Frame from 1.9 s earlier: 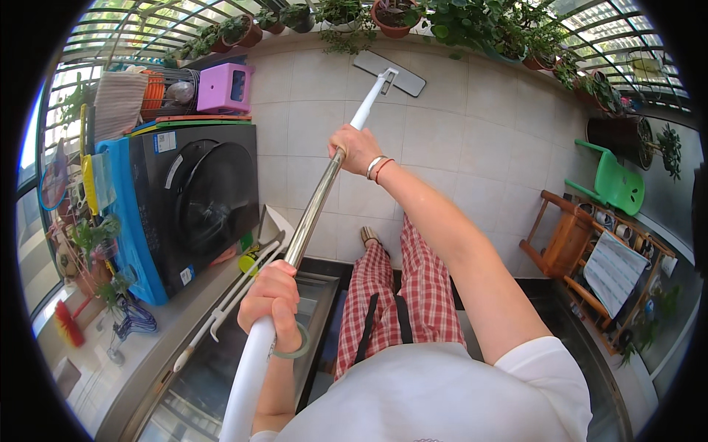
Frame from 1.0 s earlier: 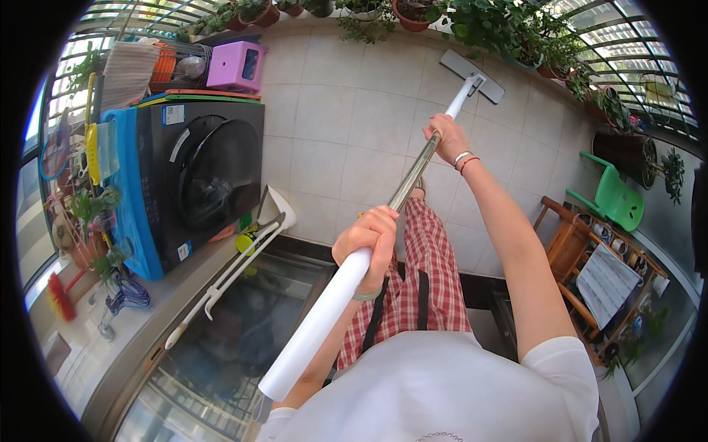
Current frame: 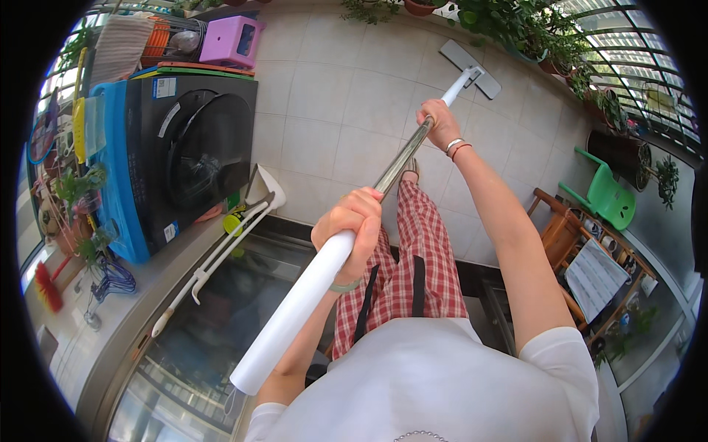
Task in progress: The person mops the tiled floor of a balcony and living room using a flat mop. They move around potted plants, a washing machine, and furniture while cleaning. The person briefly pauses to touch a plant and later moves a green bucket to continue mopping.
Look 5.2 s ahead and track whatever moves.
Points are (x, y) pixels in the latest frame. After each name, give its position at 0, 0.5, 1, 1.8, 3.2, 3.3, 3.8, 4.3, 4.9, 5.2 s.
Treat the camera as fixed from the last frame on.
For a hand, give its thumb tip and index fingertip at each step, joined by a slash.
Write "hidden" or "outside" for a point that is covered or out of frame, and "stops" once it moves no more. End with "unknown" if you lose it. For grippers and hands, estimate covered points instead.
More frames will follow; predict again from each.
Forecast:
flat mop with white and steel handle: (416, 140) (308, 254) (381, 134) (250, 165) (253, 60) (263, 61) (328, 79) (405, 80) (507, 100) (494, 122)
left hand: (375, 221)/(366, 228) (238, 368)/(243, 373) (340, 225)/(331, 234) (198, 322)/(203, 324) (192, 129)/(197, 146) (200, 136)/(207, 154) (268, 186)/(270, 200) (350, 171)/(338, 177) (490, 125)/(481, 129) (472, 170)/(462, 172)
right hand: (420, 118)/(423, 119) (318, 227)/(322, 227) (393, 112)/(396, 113) (272, 147)/(277, 146) (263, 70)/(266, 70) (273, 70)/(276, 71) (334, 83)/(339, 82) (397, 85)/(404, 88) (500, 100)/(505, 103) (481, 115)/(486, 121)

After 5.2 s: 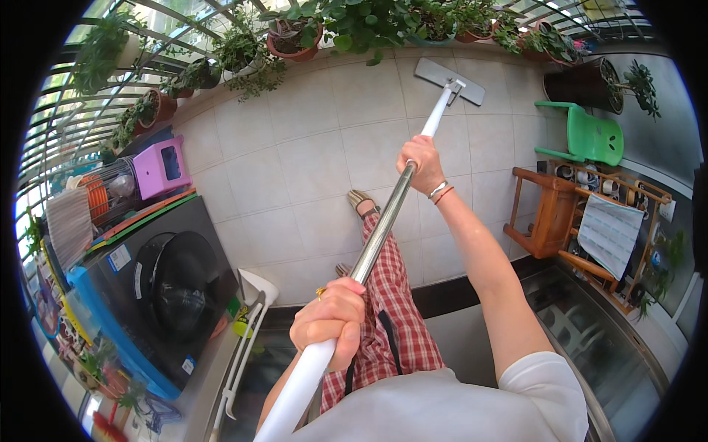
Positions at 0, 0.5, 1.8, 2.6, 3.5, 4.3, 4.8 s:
flat mop with white and steel handle: (402, 186) (297, 375) (560, 139) (430, 345) (519, 335) (530, 353) (468, 389)
left hand: (358, 323)/(347, 328) outside (610, 199)/(605, 206) outside outside (552, 422)/(545, 430) outside
right hand: (400, 158)/(408, 163) (298, 321)/(306, 325) (522, 111)/(527, 119) (394, 280)/(401, 286) (479, 275)/(481, 278) (497, 311)/(499, 317) (448, 335)/(453, 342)

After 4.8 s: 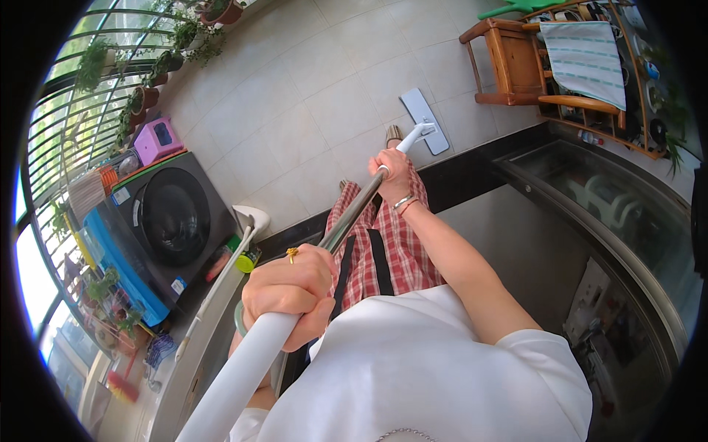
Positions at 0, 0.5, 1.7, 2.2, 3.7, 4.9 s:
flat mop with white and steel handle: (368, 190) (303, 246) (528, 187) (372, 247) (563, 169) (570, 184)
left hand: (329, 299)/(314, 312) (306, 384)/(293, 391) (555, 252)/(552, 260) (372, 386)/(348, 391) (575, 234)/(577, 237) (595, 252)/(602, 257)
right hand: (369, 161)/(380, 170) (297, 215)/(305, 214) (503, 156)/(511, 161) (356, 218)/(361, 217) (539, 142)/(542, 148) (538, 151)/(541, 158)

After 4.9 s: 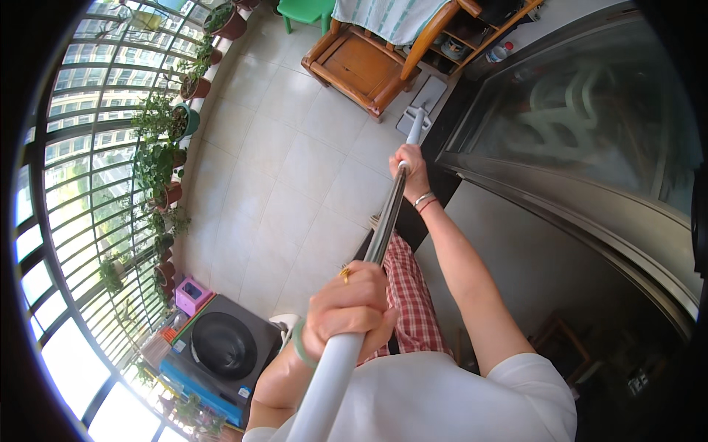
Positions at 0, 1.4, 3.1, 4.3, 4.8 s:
flat mop with white and steel handle: (396, 192) (361, 237) (309, 312) (385, 184) (298, 322)
left hand: (392, 306)/(371, 325) (347, 378)/(315, 385) (295, 417)/(277, 417) (368, 273)/(354, 294) (272, 405)/(266, 415)
right hand: (390, 158)/(400, 162) (360, 200)/(370, 205) (325, 275)/(330, 276) (388, 150)/(397, 153) (317, 274)/(324, 276)

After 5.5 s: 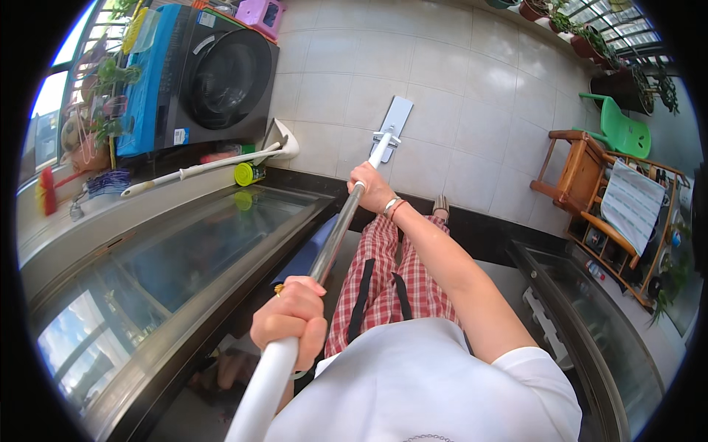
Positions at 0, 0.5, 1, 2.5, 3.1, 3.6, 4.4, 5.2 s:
flat mop with white and steel handle: (350, 207) (403, 169) (310, 194) (283, 228) (289, 194) (291, 237) (298, 260) (303, 220)
left hand: (327, 315)/(309, 329) (402, 277)/(373, 267) (260, 279)/(251, 292) (263, 324)/(249, 331) (252, 289)/(241, 297) (261, 328)/(266, 339) (275, 355)/(286, 361) (274, 306)/(273, 318)
right hand: (349, 185)/(355, 186) (402, 143)/(413, 144) (330, 179)/(333, 179) (294, 202)/(301, 204) (319, 169)/(321, 167) (317, 216)/(317, 215) (324, 237)/(325, 234) (332, 190)/(335, 189)

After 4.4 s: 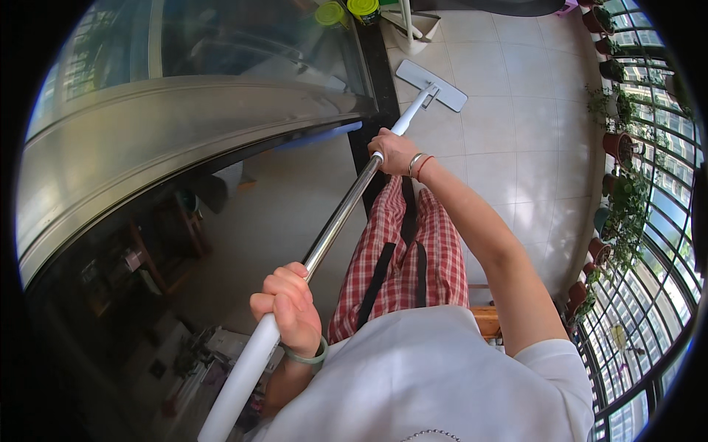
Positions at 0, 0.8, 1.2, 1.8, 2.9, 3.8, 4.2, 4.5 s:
flat mop with white and steel handle: (364, 178) (437, 183) (397, 192) (377, 310) (332, 326) (344, 323) (312, 342) (298, 310)
left hand: (275, 297)/(281, 310) (401, 303)/(381, 311) (339, 325)/(329, 338) outside (324, 431)/(314, 424) (343, 420)/(329, 421) (312, 430)/(308, 426) (303, 393)/(301, 391)
right hand: (373, 162)/(375, 159) (437, 158)/(441, 162) (395, 164)/(400, 167) (376, 253)/(389, 248) (351, 263)/(359, 267) (359, 261)/(366, 262) (335, 294)/(336, 298) (315, 257)/(316, 258)

